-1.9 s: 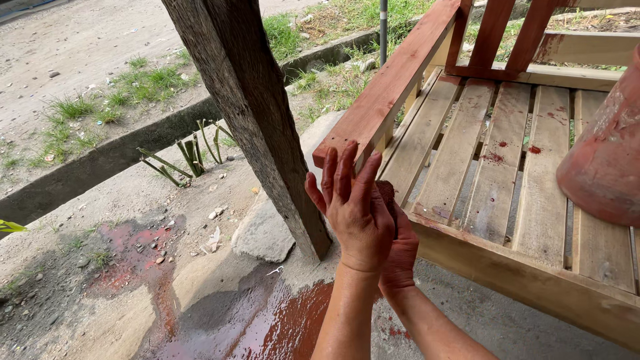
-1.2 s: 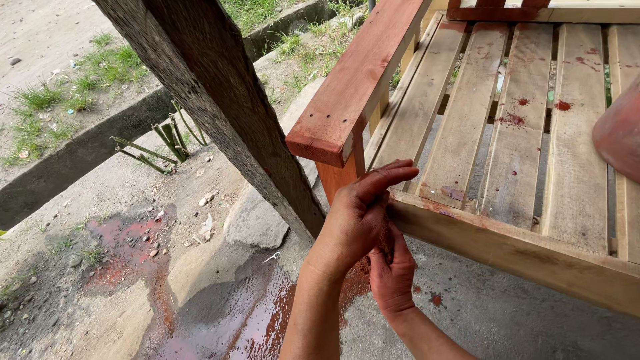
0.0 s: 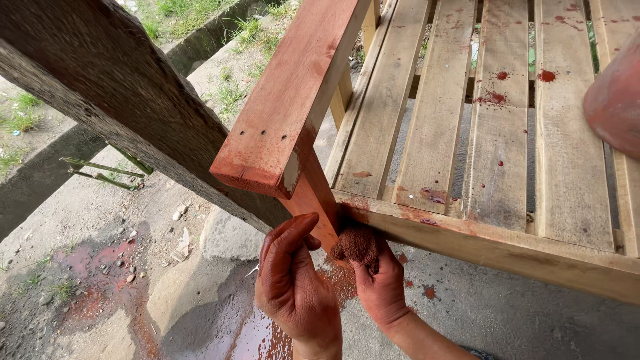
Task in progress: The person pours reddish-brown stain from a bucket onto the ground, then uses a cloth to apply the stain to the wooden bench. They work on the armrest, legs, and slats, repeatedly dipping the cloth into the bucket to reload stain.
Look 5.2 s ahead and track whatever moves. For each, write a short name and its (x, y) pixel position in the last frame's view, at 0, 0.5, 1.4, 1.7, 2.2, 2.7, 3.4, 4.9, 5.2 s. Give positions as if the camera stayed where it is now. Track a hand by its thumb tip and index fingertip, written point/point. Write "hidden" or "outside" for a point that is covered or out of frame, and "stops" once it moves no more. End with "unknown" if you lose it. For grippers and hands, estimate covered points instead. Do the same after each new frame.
stain-soaked reddish-brown cloth: (356, 247) (346, 229) (361, 258) (367, 276) (368, 302) (363, 301) (354, 285) (334, 135) (324, 142)
left hand: (300, 236)/(308, 216) (303, 242)/(314, 224) (321, 250)/(329, 233) (320, 263)/(332, 249) (313, 288)/(314, 282) (325, 286)/(323, 280) (320, 267)/(327, 259) (293, 268)/(302, 251) (285, 275)/(293, 252)
right hand: (350, 253)/(360, 231) (344, 236)/(349, 220) (356, 267)/(363, 259) (363, 274)/(378, 263) (369, 281)/(373, 278) (367, 275)/(367, 275) (359, 266)/(359, 262) (325, 133)/(340, 126) (313, 154)/(331, 141)

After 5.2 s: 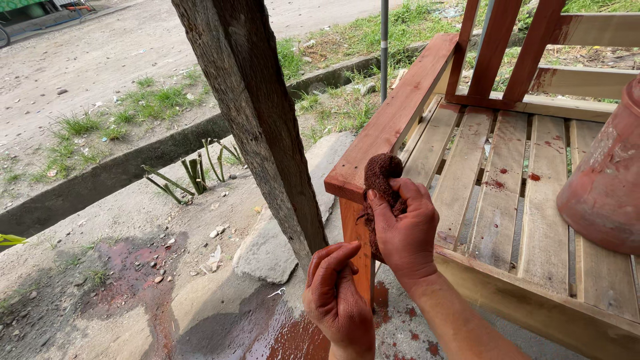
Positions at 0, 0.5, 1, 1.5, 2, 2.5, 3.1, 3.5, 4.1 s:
stain-soaked reddish-brown cloth: (382, 188) (393, 221) (409, 225) (521, 265) (402, 224) (375, 242) (391, 256) (415, 256) (382, 254)
left hand: (344, 261)/(354, 246) (421, 252)/(377, 194) (440, 244)/(416, 223) (539, 308)/(551, 274) (428, 240)/(418, 221) (362, 259)/(352, 239) (412, 250)/(381, 240) (439, 263)/(402, 254) (405, 263)/(367, 252)
right hand: (374, 193)/(386, 189) (447, 206)/(387, 202) (631, 237)/(570, 241) (634, 262)/(614, 258) (593, 263)/(595, 265) (584, 264)/(588, 272) (586, 264)/(594, 273) (583, 265)/(595, 277) (586, 268)/(598, 280)

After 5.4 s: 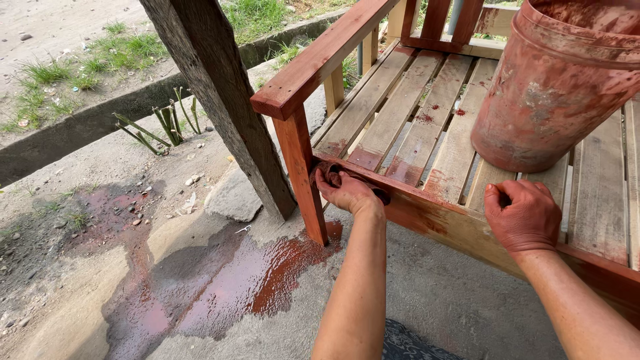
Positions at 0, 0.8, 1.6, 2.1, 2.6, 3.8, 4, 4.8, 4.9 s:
stain-soaked reddish-brown cloth: (335, 176) (279, 129) (323, 250) (318, 232) (301, 129) (357, 169) (323, 169) (319, 188) (323, 190)
left hand: (316, 179)/(314, 169) (301, 130)/(272, 122) (324, 251)/(308, 248) (298, 233)/(304, 226) (287, 123)/(265, 119) (369, 177)/(347, 169) (335, 176)/(302, 171) (319, 182)/(303, 180) (307, 191)/(311, 182)
right hand: (490, 189)/(497, 198) (451, 163)/(450, 158) (323, 149)/(317, 145) (367, 142)/(352, 140) (473, 157)/(442, 150) (606, 199)/(592, 203) (589, 198)/(579, 207) (588, 199)/(587, 216) (586, 199)/(587, 218)

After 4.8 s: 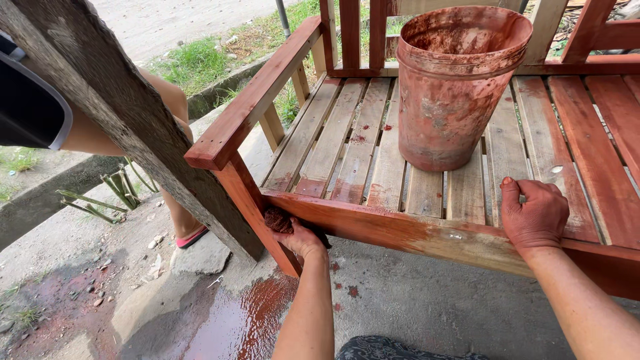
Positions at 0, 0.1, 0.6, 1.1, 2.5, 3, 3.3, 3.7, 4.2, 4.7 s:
stain-soaked reddish-brown cloth: (280, 221) (284, 222) (325, 225) (357, 225) (454, 223) (335, 202) (397, 212) (549, 239) (413, 223) (504, 253)
left hand: (278, 215)/(263, 216) (268, 226)/(272, 216) (339, 222)/(306, 225) (377, 231)/(349, 228) (453, 252)/(480, 231) (336, 221)/(344, 194) (404, 231)/(414, 204) (578, 271)/(614, 245) (397, 244)/(430, 228) (507, 289)/(545, 293)
right hand: (508, 179)/(513, 193) (507, 179)/(513, 195) (508, 180)/(516, 198) (502, 182)/(510, 198) (515, 177)/(506, 187) (515, 176)/(504, 186) (565, 160)/(530, 169) (614, 154)/(576, 161) (581, 186)/(576, 187) (566, 188)/(570, 196)

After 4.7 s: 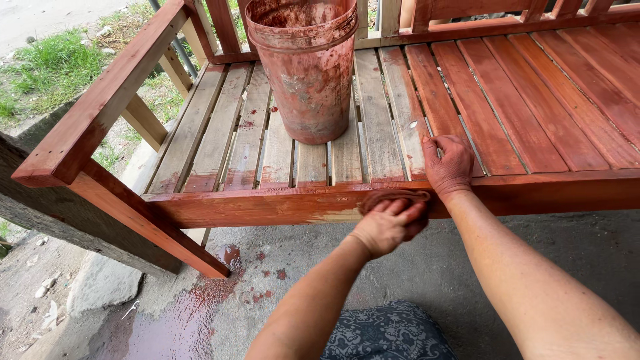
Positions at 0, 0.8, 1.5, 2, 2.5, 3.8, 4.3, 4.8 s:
stain-soaked reddish-brown cloth: (394, 204) (309, 207) (403, 210) (302, 215) (425, 209) (387, 203) (333, 209) (311, 199)
left hand: (400, 233)/(427, 228) (310, 235)/(329, 227) (408, 240)/(421, 236) (303, 241)/(325, 236) (449, 240)/(452, 238) (412, 237)/(420, 230) (329, 235)/(341, 233) (338, 223)/(347, 211)

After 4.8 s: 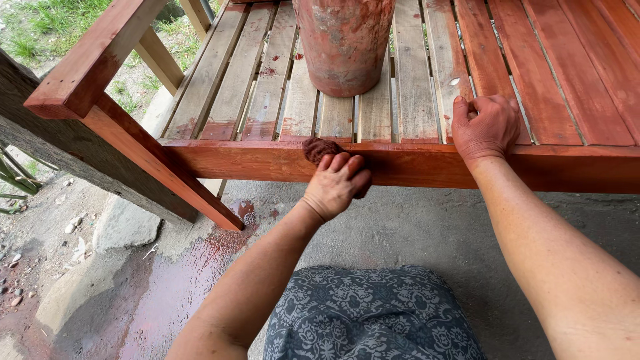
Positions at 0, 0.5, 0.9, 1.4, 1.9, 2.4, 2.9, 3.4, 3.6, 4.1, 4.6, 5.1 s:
stain-soaked reddish-brown cloth: (331, 159) (409, 152) (309, 164) (202, 164) (273, 167) (207, 159) (379, 173) (262, 174) (202, 175) (311, 159) (408, 167) (237, 153)
left hand: (357, 186)/(368, 174) (439, 194)/(443, 188) (306, 186)/(320, 184) (214, 175)/(213, 165) (296, 171)/(253, 160) (208, 152)/(177, 157) (362, 184)/(357, 177) (225, 183)/(229, 161) (163, 182)/(175, 158) (324, 150)/(296, 144) (430, 180)/(443, 161) (244, 143)/(216, 128)
right hand: (460, 102)/(469, 118) (465, 101)/(475, 115) (475, 103)/(480, 115) (481, 107)/(487, 112) (482, 107)/(487, 115) (482, 109)/(485, 114) (472, 106)/(478, 114) (470, 108)/(477, 113) stops

